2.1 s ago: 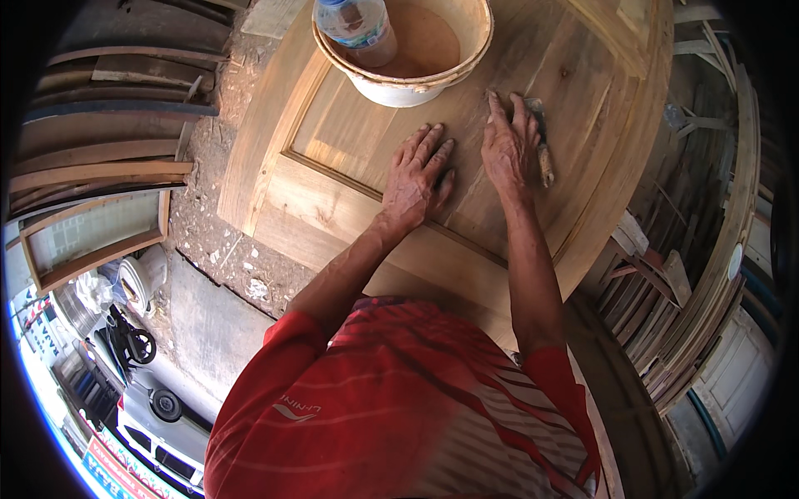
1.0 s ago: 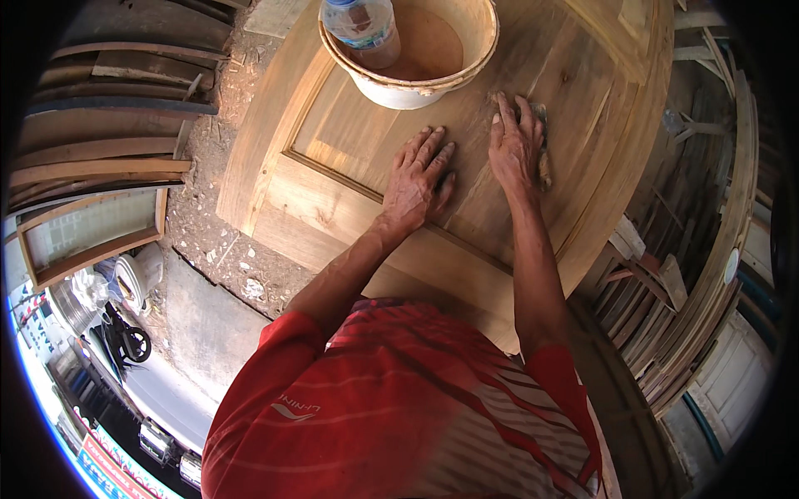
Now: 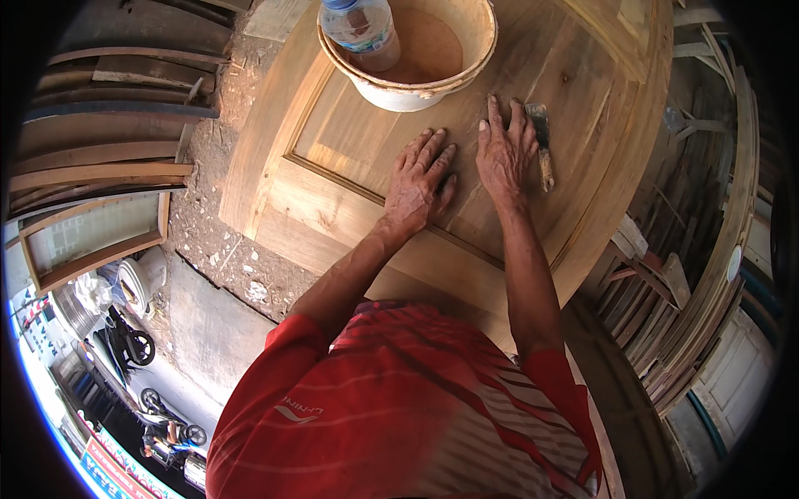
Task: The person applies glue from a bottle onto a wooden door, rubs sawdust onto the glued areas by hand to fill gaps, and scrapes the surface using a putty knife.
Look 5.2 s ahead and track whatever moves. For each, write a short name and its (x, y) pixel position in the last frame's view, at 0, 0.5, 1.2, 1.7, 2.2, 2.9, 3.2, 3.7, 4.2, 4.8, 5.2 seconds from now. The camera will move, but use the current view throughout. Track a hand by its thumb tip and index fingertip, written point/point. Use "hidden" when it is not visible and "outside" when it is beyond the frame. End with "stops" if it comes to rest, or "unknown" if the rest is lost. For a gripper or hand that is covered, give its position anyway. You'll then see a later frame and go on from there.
small white glue bottle: hidden hidden hidden hidden hidden hidden outside outside outside (247, 95) (373, 282)
left hand: (451, 178)/(453, 148) (450, 177)/(453, 145) (463, 134)/(468, 100) (457, 139)/(464, 105) (461, 132)/(468, 105) outside outside outside outside (244, 86)/(233, 65) (383, 270)/(391, 248)
right hand: (486, 125)/(494, 97) (484, 125)/(496, 97) (501, 130)/(512, 112) (500, 138)/(507, 131) (513, 134)/(520, 127) (538, 265)/(563, 261) (522, 265)/(546, 262) (533, 266)/(550, 267) (533, 270)/(549, 272) (524, 264)/(546, 263) (488, 222)/(516, 196)

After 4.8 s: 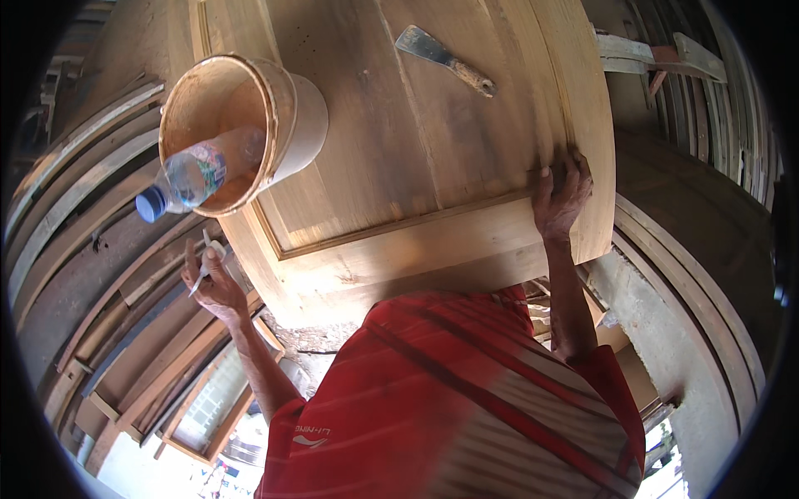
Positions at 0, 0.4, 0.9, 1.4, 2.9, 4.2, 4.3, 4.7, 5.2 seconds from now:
small white glue bottle: (210, 259) (411, 301) (425, 282) (421, 279) (407, 278) stops
left hand: (208, 248)/(191, 241) (419, 278)/(407, 261) (432, 259)/(416, 243) (423, 253)/(408, 241) (479, 173)/(447, 144) (478, 179)/(454, 151) unknown
right hand: (544, 170)/(563, 152) (474, 164)/(474, 121) (470, 163)/(459, 122) (467, 158)/(447, 126) (484, 163)/(468, 126) (482, 173)/(466, 140) (482, 174)/(465, 141) (478, 172)/(460, 141) (477, 177)/(460, 147)

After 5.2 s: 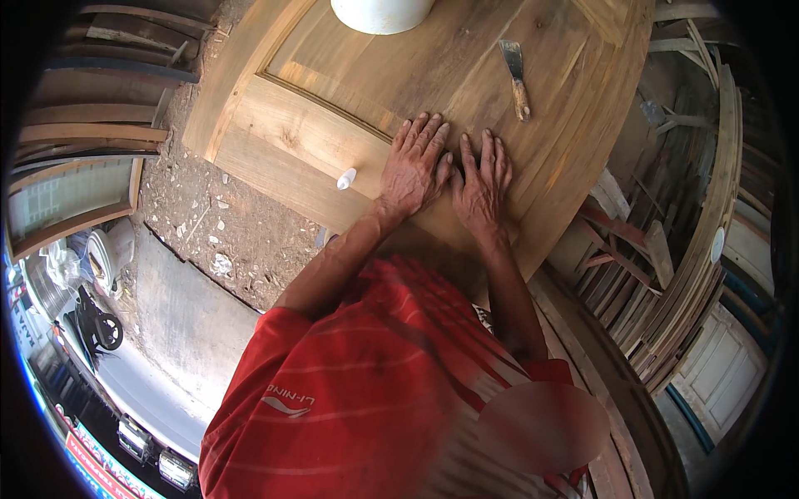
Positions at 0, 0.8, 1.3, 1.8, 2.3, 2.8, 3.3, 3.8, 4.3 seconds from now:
small white glue bottle: (347, 178) (347, 178) (347, 178) (342, 177) (427, 193) (495, 175) (499, 170) stops
left hand: (447, 156)/(445, 123) (445, 156)/(444, 125) (386, 246)/(391, 232) (342, 187)/(337, 162) (421, 206)/(424, 176) (393, 172)/(397, 148) (396, 165)/(399, 151) stops
right hand: (453, 168)/(466, 135) (454, 159)/(476, 127) (470, 158)/(493, 133) (468, 158)/(488, 136) (420, 209)/(426, 181) (492, 182)/(487, 177) (503, 171)/(493, 178) stops

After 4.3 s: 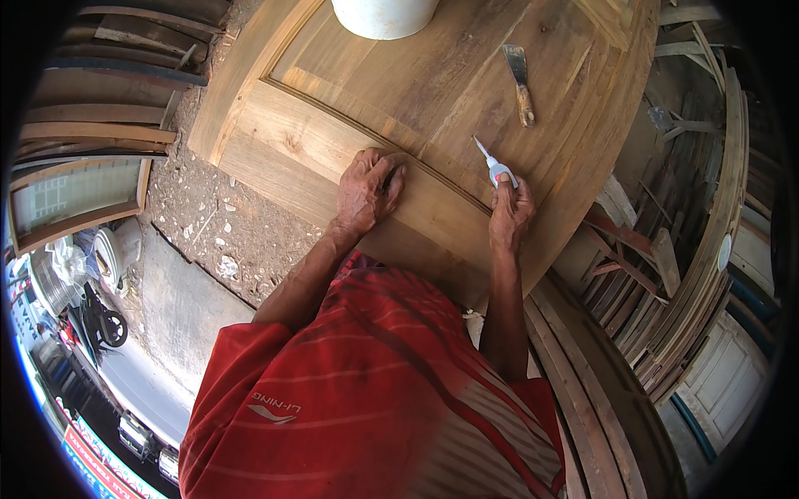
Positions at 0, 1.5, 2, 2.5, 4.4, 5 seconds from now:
small white glue bottle: (499, 172) (498, 174) (498, 176) (497, 177) (502, 176) (454, 211)
right hand: (505, 173)/(497, 182) (505, 176)/(497, 184) (505, 179)/(498, 188) (505, 179)/(498, 184) (498, 177)/(492, 177) (438, 210)/(449, 205)

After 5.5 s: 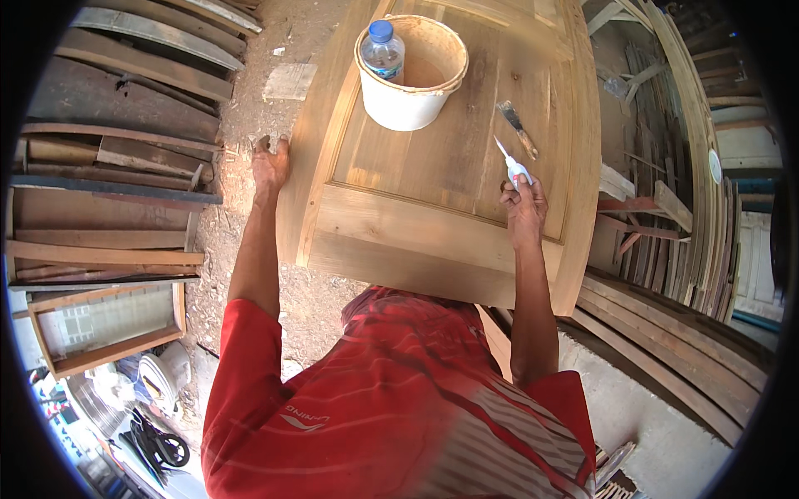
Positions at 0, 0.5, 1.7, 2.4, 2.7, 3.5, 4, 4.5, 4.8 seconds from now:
small white glue bottle: (516, 170) (513, 116) (507, 120) (506, 119) (506, 119) (507, 120) (505, 131) (456, 234) (462, 255)
left hand: (283, 139)/(271, 138) (297, 137)/(288, 157) (293, 138)/(282, 156) (294, 138)/(282, 157) (294, 140)/(281, 159) (294, 136)/(284, 156) (290, 141)/(278, 160) (293, 131)/(279, 134) (336, 143)/(314, 121)
right hand: (521, 176)/(516, 171) (520, 118)/(514, 120) (511, 119)/(505, 124) (510, 119)/(504, 125) (510, 118)/(504, 124) (512, 118)/(505, 124) (504, 138)/(502, 135) (454, 241)/(462, 230) (457, 260)/(468, 256)

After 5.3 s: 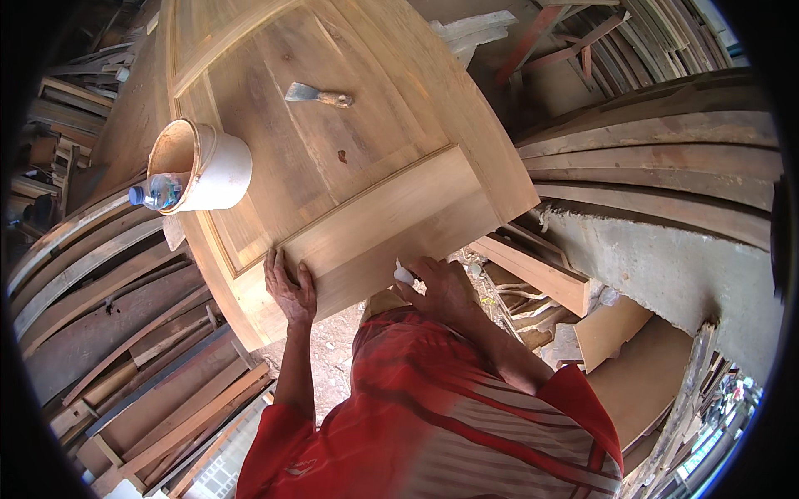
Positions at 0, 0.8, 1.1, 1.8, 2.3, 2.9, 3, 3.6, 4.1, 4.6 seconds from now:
small white glue bottle: (404, 274) (518, 210) (544, 183) (451, 214) (385, 228) stops
white plastic sawdust bucket: (200, 167) (200, 167) (200, 167) (200, 167) (198, 164) (246, 180) (258, 179) (265, 187) (254, 190) (254, 190)
left hand: (303, 264)/(281, 248) (485, 210)/(477, 169) (493, 193)/(487, 159) (308, 226)/(290, 220) (168, 186)/(174, 194) (222, 216)/(222, 199) (226, 219)/(222, 201) (217, 210)/(224, 197) (243, 260)/(248, 248) (291, 255)/(276, 252)
right hand: (402, 285)/(408, 265) (502, 237)/(507, 215) (532, 203)/(537, 189) (453, 224)/(449, 210) (397, 241)/(389, 222) (334, 163)/(326, 151) (278, 172)/(275, 162) (288, 175)/(295, 174) (320, 146)/(328, 141) (487, 160)/(487, 158)

